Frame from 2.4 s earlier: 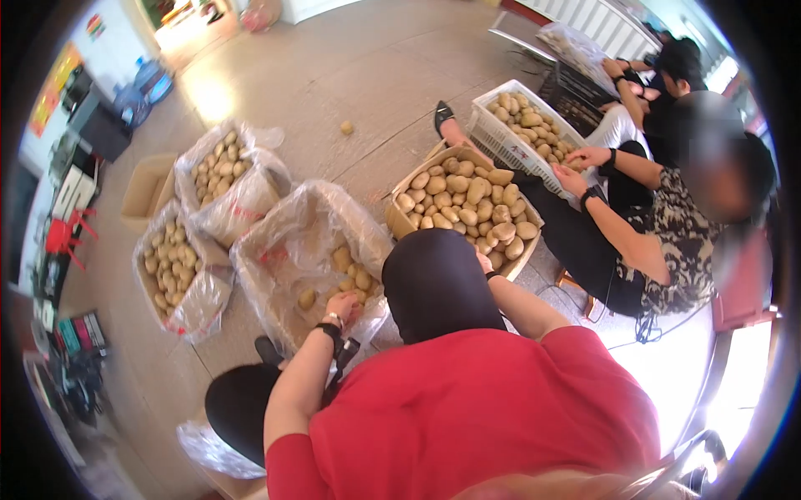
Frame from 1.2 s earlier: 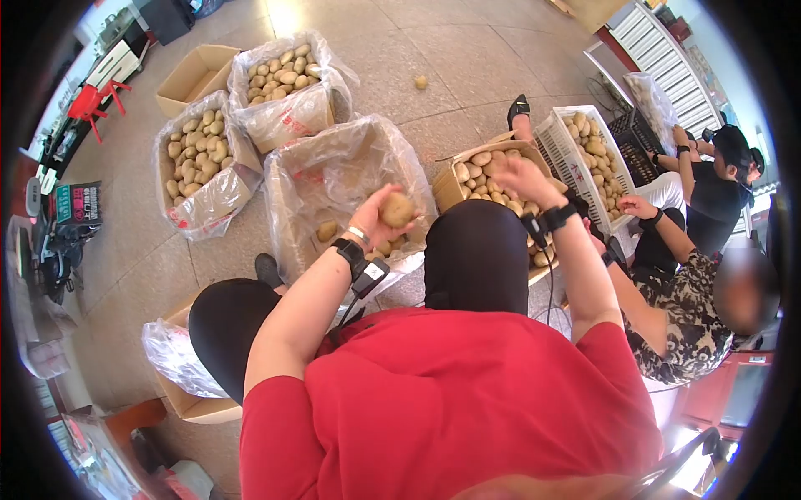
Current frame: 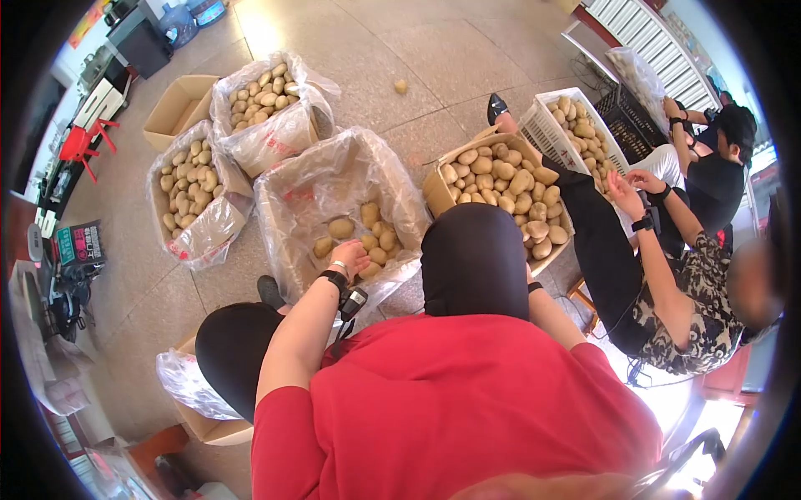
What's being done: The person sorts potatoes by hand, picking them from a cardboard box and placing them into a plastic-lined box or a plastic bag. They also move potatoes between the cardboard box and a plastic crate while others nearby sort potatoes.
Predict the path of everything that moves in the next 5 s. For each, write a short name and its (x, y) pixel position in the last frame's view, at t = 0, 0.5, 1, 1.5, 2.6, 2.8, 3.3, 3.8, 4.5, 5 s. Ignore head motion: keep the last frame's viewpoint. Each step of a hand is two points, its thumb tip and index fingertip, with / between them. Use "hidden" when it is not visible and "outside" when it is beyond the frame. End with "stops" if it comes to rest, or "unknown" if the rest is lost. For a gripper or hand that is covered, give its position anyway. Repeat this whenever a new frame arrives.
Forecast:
left hand: (359, 243)/(358, 239) (362, 243)/(361, 239) (370, 238)/(369, 236) (366, 190)/(397, 190) (344, 266)/(344, 258) (348, 274)/(348, 266) (352, 276)/(353, 270) (358, 275)/(360, 268) (363, 262)/(369, 258) (338, 247)/(369, 241)
right hand: (497, 269)/(499, 263) (493, 265)/(499, 256) (498, 259)/(509, 250) (479, 180)/(475, 148) (498, 288)/(503, 284) (501, 291)/(507, 285) (495, 301)/(502, 297) (498, 306)/(504, 303) (500, 280)/(508, 275) (406, 260)/(407, 219)

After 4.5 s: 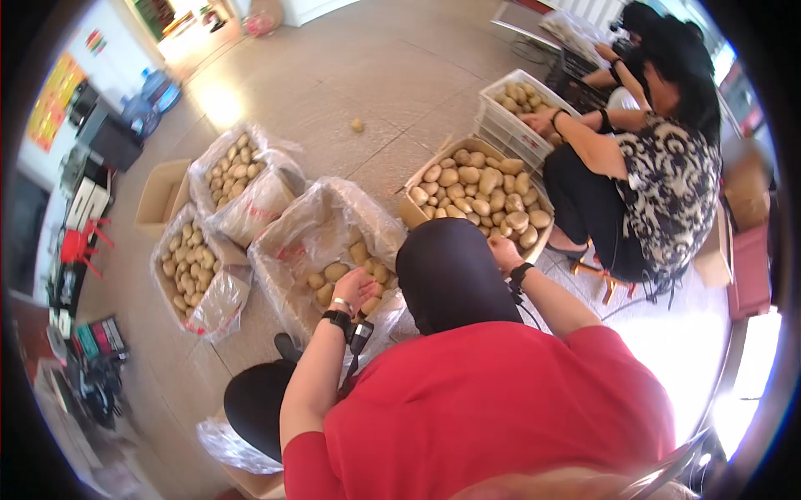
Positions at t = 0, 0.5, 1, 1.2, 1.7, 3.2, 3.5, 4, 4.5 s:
oval tan potato: hidden (362, 221) (369, 299) hidden hidden hidden hidden hidden hidden
small yellow potato: hidden hidden (349, 220) (337, 233) (357, 302) hidden hidden hidden hidden
left hand: (360, 269)/(365, 268) (333, 227)/(355, 220) (367, 290)/(368, 288) (358, 274)/(362, 275) (354, 290)/(357, 287) (380, 308)/(373, 290) (383, 319)/(376, 297) (383, 291)/(373, 278) (381, 330)/(372, 322)
right hand: (481, 248)/(488, 243) (381, 200)/(374, 183) (330, 210)/(331, 215) (330, 246)/(333, 238) (325, 259)/(327, 246) (337, 207)/(337, 209) (347, 196)/(346, 201) (390, 174)/(383, 175) (483, 200)/(468, 197)

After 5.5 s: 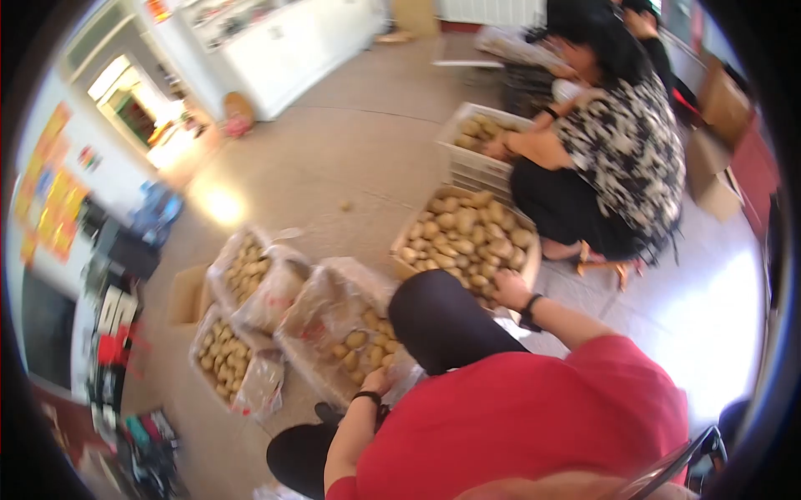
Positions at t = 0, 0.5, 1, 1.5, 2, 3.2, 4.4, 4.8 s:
oblong yellow potato: hidden hidden hidden hidden (462, 236) (348, 352) hidden hidden
oval yellow potato: hidden hidden hidden hidden hidden hidden (367, 291) (372, 357)
left hand: (397, 376)/(387, 372) (390, 381)/(386, 375) (400, 358)/(392, 345) (429, 339)/(430, 324) (401, 306)/(402, 303) (364, 356)/(360, 357) (348, 283)/(362, 277) (365, 345)/(366, 348)
right hand: (495, 292)/(497, 281) (493, 295)/(492, 281) (489, 254)/(487, 236) (491, 253)/(489, 239) (469, 245)/(470, 230) (508, 241)/(513, 227) (411, 241)/(408, 242) (497, 259)/(494, 243)

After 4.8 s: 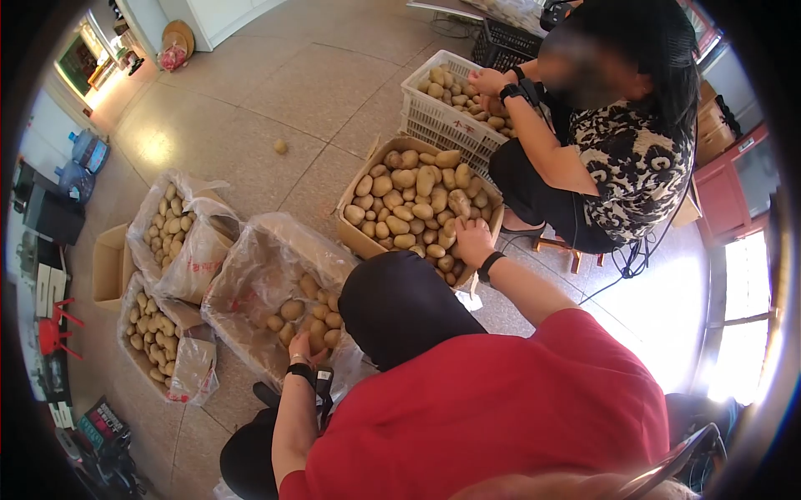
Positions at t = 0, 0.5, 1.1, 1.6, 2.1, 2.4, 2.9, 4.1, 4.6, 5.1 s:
pair of small potatoes: hidden hidden hidden hidden hidden (423, 217) (306, 278) hidden hidden hidden
left hand: (308, 329)/(308, 329) (311, 340)/(306, 338) (310, 350)/(302, 348) (333, 330)/(329, 328) (328, 317)/(330, 315) (317, 291)/(326, 289) (284, 262)/(305, 250) (323, 314)/(327, 313) (319, 318)/(321, 318) (308, 280)/(316, 278)
right hand: (463, 241)/(461, 222) (453, 242)/(455, 230) (439, 264)/(432, 238) (436, 265)/(440, 244) (436, 253)/(444, 243) (417, 212)/(419, 213) (342, 204)/(340, 202) (441, 252)/(438, 242) (463, 230)/(461, 214) (404, 213)/(406, 203)

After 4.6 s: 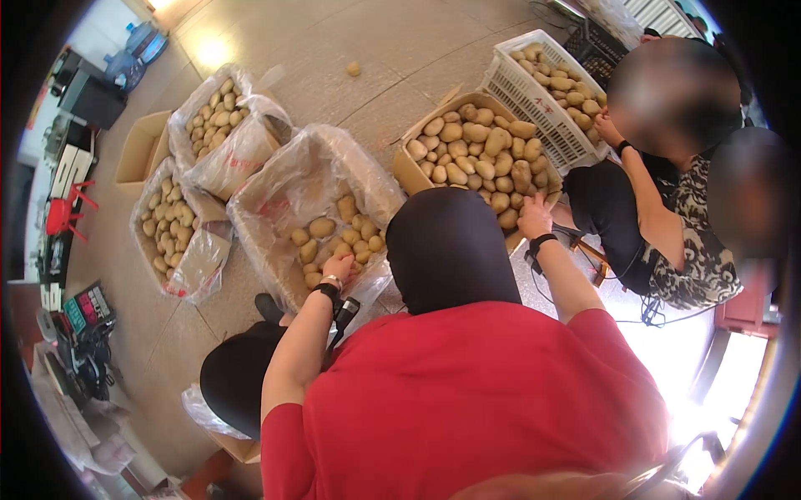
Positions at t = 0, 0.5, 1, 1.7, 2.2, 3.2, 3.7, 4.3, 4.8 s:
round yellow potato: hidden (488, 177) (347, 229) hidden hidden hidden hidden hidden hidden
plump tan potato: hidden hidden hidden hidden hidden hidden (498, 191) (339, 233) (333, 254)
left hand: (350, 254)/(352, 254) (356, 216)/(363, 215) (335, 219)/(342, 215) (359, 255)/(355, 251) (361, 261)/(354, 256) (354, 267)/(350, 263) (353, 218)/(360, 215) (324, 218)/(339, 216) (308, 234)/(313, 235)
right hand: (523, 218)/(527, 203) (482, 183)/(484, 172) (476, 192)/(481, 185) (499, 217)/(507, 203) (506, 212)/(519, 198) (505, 209)/(516, 198) (498, 190)/(499, 194) (469, 190)/(473, 178) (477, 207)/(482, 200)

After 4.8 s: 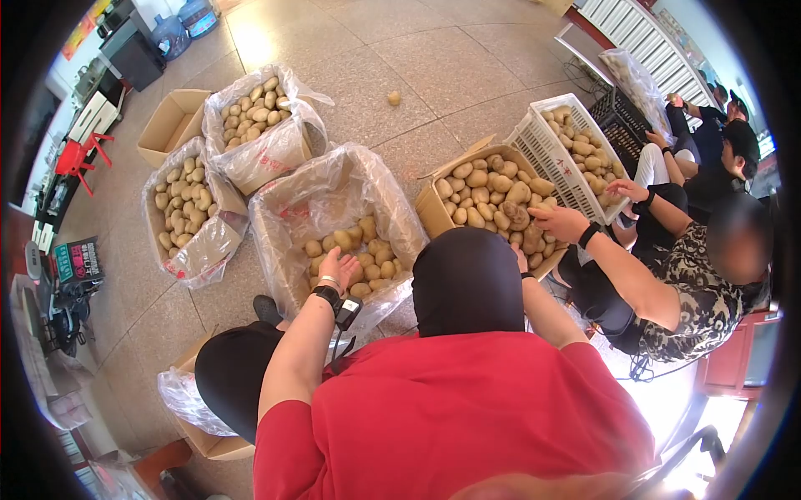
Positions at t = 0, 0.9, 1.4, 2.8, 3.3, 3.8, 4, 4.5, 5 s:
egg-shaped yellow potato: hidden (346, 232) (290, 216) stops
large oblong potato: hidden hidden hidden (428, 199) (339, 260) (306, 225) stops
left hand: (335, 247)/(338, 250) (331, 224)/(355, 231) (321, 242)/(329, 244) (374, 205)/(394, 204) (323, 242)/(337, 248) (332, 250)/(335, 252) (345, 256)/(347, 258) (353, 254)/(355, 256) (366, 215)/(380, 218)
right hand: (497, 254)/(501, 248) (493, 242)/(499, 238) (493, 276)/(496, 273) (459, 187)/(446, 184) (506, 257)/(509, 253) (505, 262)/(508, 257) (509, 261)/(511, 256) (509, 267)/(510, 259) (500, 208)/(504, 205)

